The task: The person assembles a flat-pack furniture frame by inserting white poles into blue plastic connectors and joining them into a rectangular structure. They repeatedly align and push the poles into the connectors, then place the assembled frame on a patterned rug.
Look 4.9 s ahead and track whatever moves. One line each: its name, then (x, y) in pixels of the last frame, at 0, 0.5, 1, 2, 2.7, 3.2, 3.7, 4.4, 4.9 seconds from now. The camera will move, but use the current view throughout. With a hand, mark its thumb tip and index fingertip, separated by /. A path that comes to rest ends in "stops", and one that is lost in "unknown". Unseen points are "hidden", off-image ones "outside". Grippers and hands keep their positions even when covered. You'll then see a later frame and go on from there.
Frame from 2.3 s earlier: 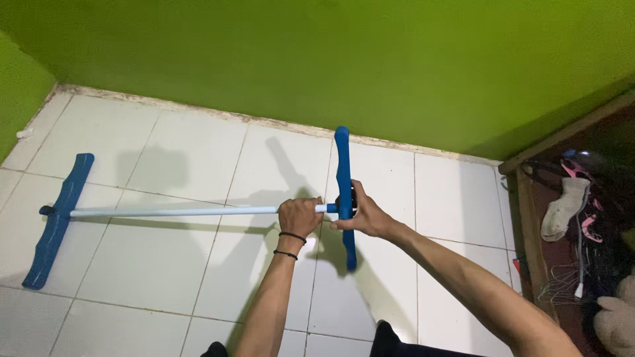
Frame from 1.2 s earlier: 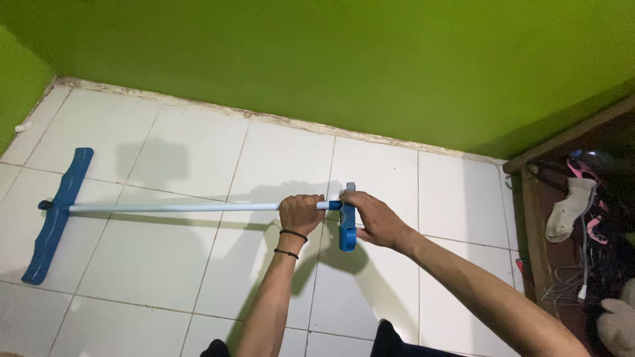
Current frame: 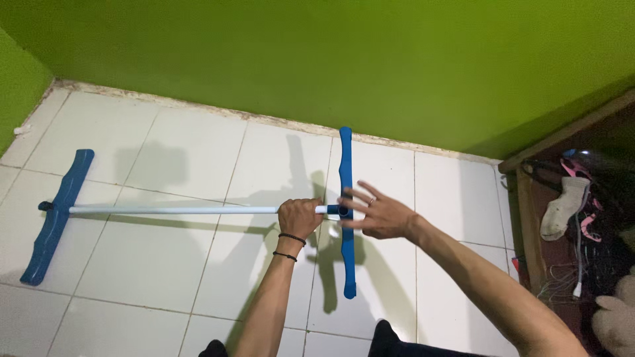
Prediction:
left hand: (318, 208)/(320, 205) (319, 206)/(319, 211) (323, 202)/(314, 215) (321, 200)/(316, 210) (322, 198)/(315, 211) stops

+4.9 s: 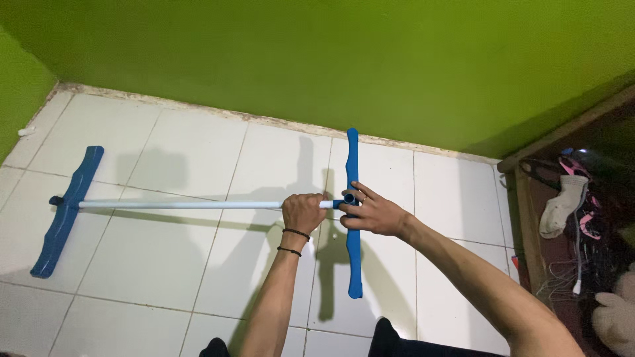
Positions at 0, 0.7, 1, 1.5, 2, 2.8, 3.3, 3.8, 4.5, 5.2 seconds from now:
blue plastic foot connector: (353, 208) (354, 206) (354, 213) (355, 205) (355, 212) (355, 209) (358, 214) (361, 205) (381, 205) (388, 193)
left hand: (325, 195)/(318, 207) (325, 196)/(318, 207) (329, 195)/(319, 207) (327, 194)/(320, 205) (328, 196)/(320, 208) (327, 197)/(320, 207) (329, 196)/(319, 208) (331, 195)/(323, 205) (329, 198)/(319, 209) (349, 220)/(325, 221)
right hand: (351, 218)/(347, 219) (354, 216)/(348, 220) (356, 227)/(347, 212) (355, 217)/(351, 219) (358, 221)/(347, 217) (356, 222)/(350, 220) (366, 227)/(350, 218) (360, 218)/(354, 219) (381, 216)/(371, 206) (386, 206)/(376, 192)

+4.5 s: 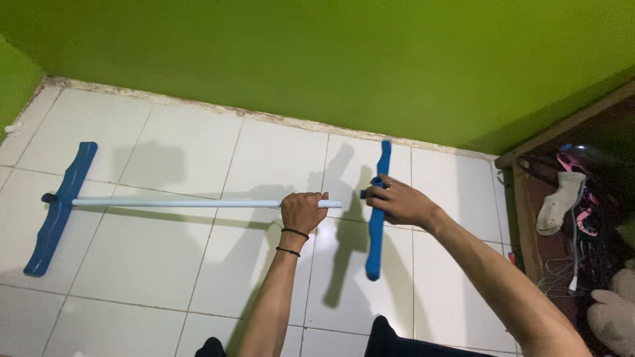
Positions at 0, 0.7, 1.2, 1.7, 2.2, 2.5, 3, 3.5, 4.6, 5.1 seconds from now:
blue plastic foot connector: (379, 201) (386, 188) (374, 198) (370, 204) (364, 206) (354, 206) (314, 196) (265, 214) outside outside
white pole: (207, 203) (213, 207) (217, 213) (221, 222) stops
left hand: (327, 195)/(317, 206) (347, 216)/(324, 217) (340, 220)/(339, 218) (347, 231)/(348, 228) (334, 204)/(336, 199) (332, 191)/(342, 201) (299, 191)/(305, 193) (244, 220)/(256, 210) outside outside
right hand: (379, 212)/(369, 202) (384, 202)/(374, 188) (376, 210)/(362, 202) (368, 216)/(360, 208) (368, 217)/(355, 211) (359, 217)/(345, 214) (344, 225)/(323, 218) (293, 235)/(289, 216) (64, 307)/(52, 272) outside

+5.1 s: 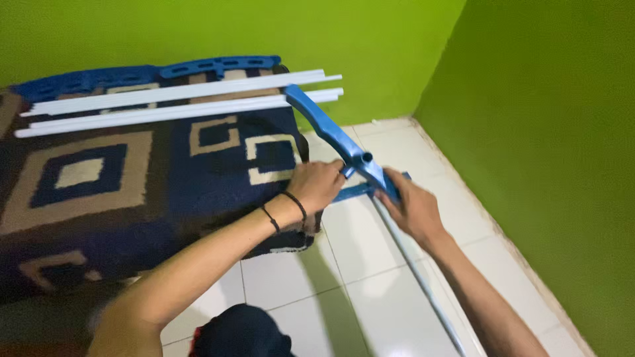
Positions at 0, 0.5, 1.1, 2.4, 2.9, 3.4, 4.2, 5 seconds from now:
blue plastic foot connector: (357, 159) (326, 135) (302, 99) (285, 133) (272, 133) (256, 115) stops
white pole: (421, 278) (421, 278) (421, 278) (421, 278) (421, 278) (421, 278) (440, 302) (475, 331)
blue plastic foot connector: (367, 188) (367, 188) (367, 188) (367, 188) (367, 188) (367, 188) (367, 188) (387, 206)
left hand: (344, 174)/(338, 174) (304, 159)/(301, 156) (221, 117)/(209, 91) (229, 121)/(237, 113) (217, 122)/(227, 111) (223, 115)/(239, 118) (430, 284)/(430, 284) (431, 303)/(426, 291)
right hand: (376, 194)/(384, 169) (340, 151)/(340, 128) (305, 106)/(301, 80) (278, 123)/(267, 101) (285, 121)/(284, 93) (458, 177)/(468, 161) (472, 339)/(481, 332) (506, 343)/outside

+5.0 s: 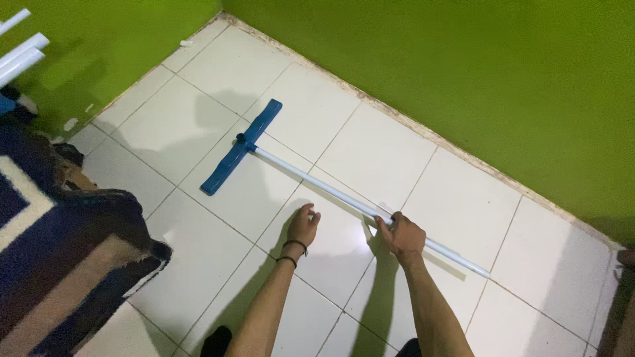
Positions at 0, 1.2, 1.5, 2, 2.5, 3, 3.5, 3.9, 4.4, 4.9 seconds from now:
white pole: (365, 209) (431, 262) (438, 258) (456, 221) (517, 226) (514, 228) (513, 240) (505, 256) (506, 246) (513, 240)
blue plastic foot connector: (243, 145) (337, 137) (325, 146) (311, 146) (342, 152) (328, 158) (327, 165) (325, 167) stops
left hand: (319, 216)/(312, 207) (392, 200)/(387, 206) (345, 163)/(343, 150) (314, 160)/(305, 169) (348, 167)/(335, 165) (318, 157)/(330, 150) (332, 154)/(331, 164) (331, 160)/(330, 165) (326, 161)/(326, 165) (332, 175)/(325, 163)
right hand: (377, 218)/(394, 223) (398, 211)/(408, 216) (393, 216)/(404, 222) (394, 200)/(401, 193) (398, 186)/(411, 182) (391, 192)/(401, 186) (384, 200)/(402, 200) (379, 201)/(399, 217) (379, 202)/(397, 208) (382, 202)/(403, 210)

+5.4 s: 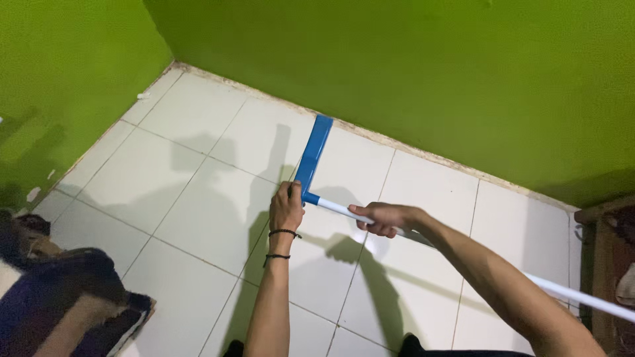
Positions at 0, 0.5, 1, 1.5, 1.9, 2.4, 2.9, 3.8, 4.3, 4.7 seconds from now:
white pole: (468, 257) (475, 201) (474, 199) (477, 210) (476, 239) (474, 207) (475, 238) (479, 191) (477, 226) (476, 214)
left hand: (295, 179)/(299, 191) (291, 177)/(297, 190) (306, 193)/(286, 164) (314, 208)/(295, 177) (315, 210)/(300, 175) (313, 207)/(293, 176) (315, 208)/(298, 174) (314, 205)/(292, 172) (314, 211)/(297, 175) (309, 208)/(290, 175)
right hand: (349, 206)/(366, 227) (352, 202)/(363, 194) (356, 202)/(369, 194) (357, 204)/(375, 203) (355, 203)/(377, 221) (356, 205)/(372, 199) (353, 204)/(379, 220) (354, 200)/(367, 189) (352, 201)/(379, 213) (352, 208)/(361, 199)

